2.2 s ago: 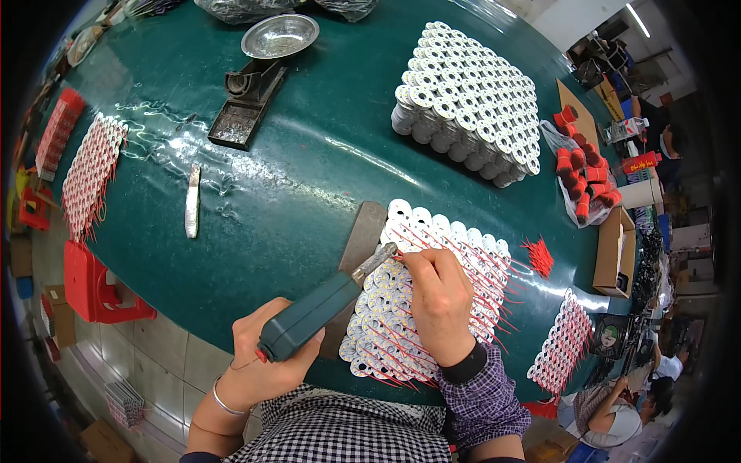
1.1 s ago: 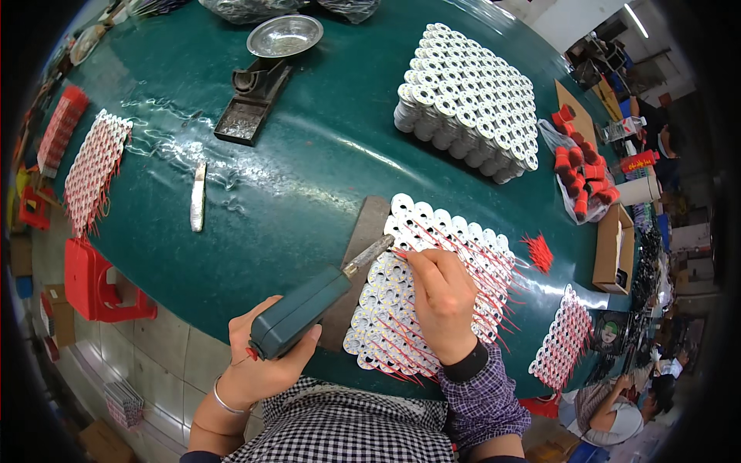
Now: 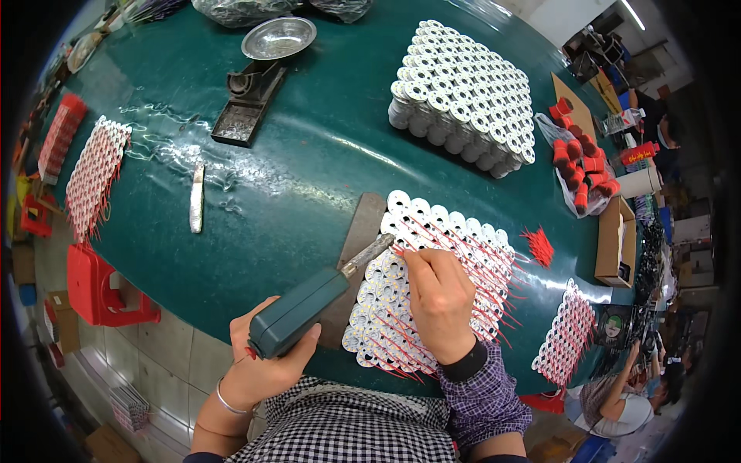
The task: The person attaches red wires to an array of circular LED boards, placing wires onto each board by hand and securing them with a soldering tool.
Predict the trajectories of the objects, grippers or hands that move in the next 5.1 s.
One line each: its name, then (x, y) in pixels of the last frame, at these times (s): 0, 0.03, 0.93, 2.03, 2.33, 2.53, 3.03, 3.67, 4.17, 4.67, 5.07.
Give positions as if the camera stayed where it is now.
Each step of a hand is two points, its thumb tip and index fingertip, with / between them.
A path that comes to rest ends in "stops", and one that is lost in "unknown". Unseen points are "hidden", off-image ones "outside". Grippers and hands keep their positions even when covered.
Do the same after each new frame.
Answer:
dark green soldering gun: (313, 300) (314, 300) (305, 301) (319, 313) (320, 313) (321, 314) (295, 316) (305, 320) (311, 318) stops
small bunch of red wires: (399, 252) (399, 252) (398, 250) (405, 269) (405, 270) (405, 269) (422, 281) (388, 274) stops
left hand: (315, 326)/(306, 318) (316, 327)/(306, 319) (313, 327)/(306, 317) (319, 340)/(311, 329) (320, 341)/(311, 333) (319, 342)/(310, 337) (306, 347)/(299, 331) (309, 346)/(304, 333) (310, 347)/(305, 337) (310, 346)/(305, 337) (311, 347)/(303, 344)
right hand: (412, 271)/(412, 252) (412, 271)/(412, 252) (410, 270)/(410, 251) (419, 289)/(415, 271) (419, 290)/(415, 270) (418, 291)/(416, 271) (437, 301)/(434, 282) (406, 292)/(398, 274) (408, 292)/(400, 272) unknown

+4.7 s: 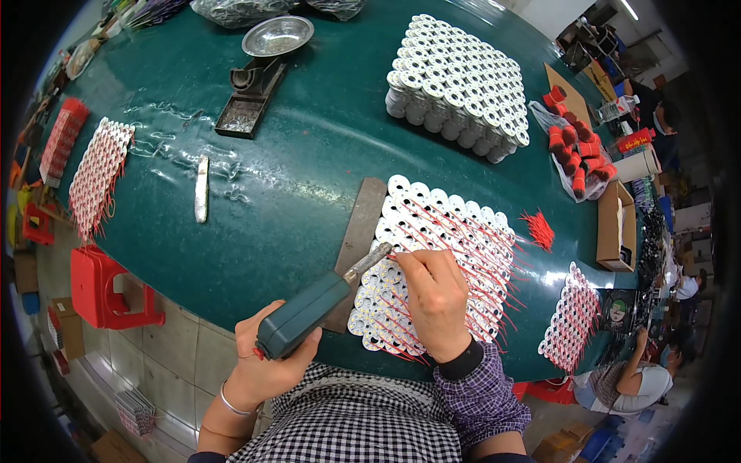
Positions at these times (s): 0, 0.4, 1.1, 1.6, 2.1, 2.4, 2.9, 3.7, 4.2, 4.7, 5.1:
dark green soldering gun: (316, 302) (319, 305) (310, 317) (318, 320) (305, 322) (315, 320) (317, 320) (301, 326) (307, 328) (292, 329) (305, 327)
small bunch of red wires: (395, 256) (395, 255) (401, 272) (401, 275) (402, 273) (401, 273) (401, 272) (391, 278) stops
left hand: (316, 330)/(311, 321) (317, 332)/(309, 329) (315, 344)/(307, 331) (318, 346)/(312, 335) (310, 347)/(305, 337) (315, 347)/(311, 335) (316, 345)/(311, 337) (306, 352)/(300, 338) (309, 352)/(304, 343) (302, 356)/(295, 339) (309, 352)/(303, 338)

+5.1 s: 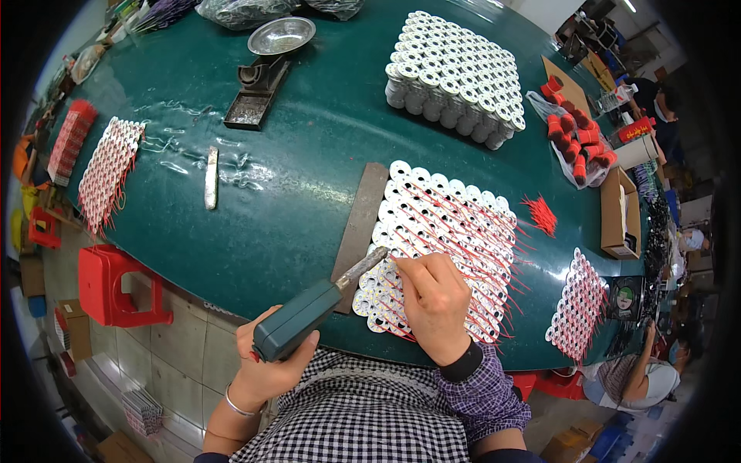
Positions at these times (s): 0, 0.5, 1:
dark green soldering gun: (310, 309) (308, 309) (277, 306)
small bunch of red wires: (394, 259) (392, 260) (428, 259)
left hand: (314, 334)/(308, 320) (313, 337)/(308, 326) (294, 338)/(281, 317)
right hand: (404, 270)/(404, 264) (402, 271)/(402, 264) (438, 266)/(439, 261)

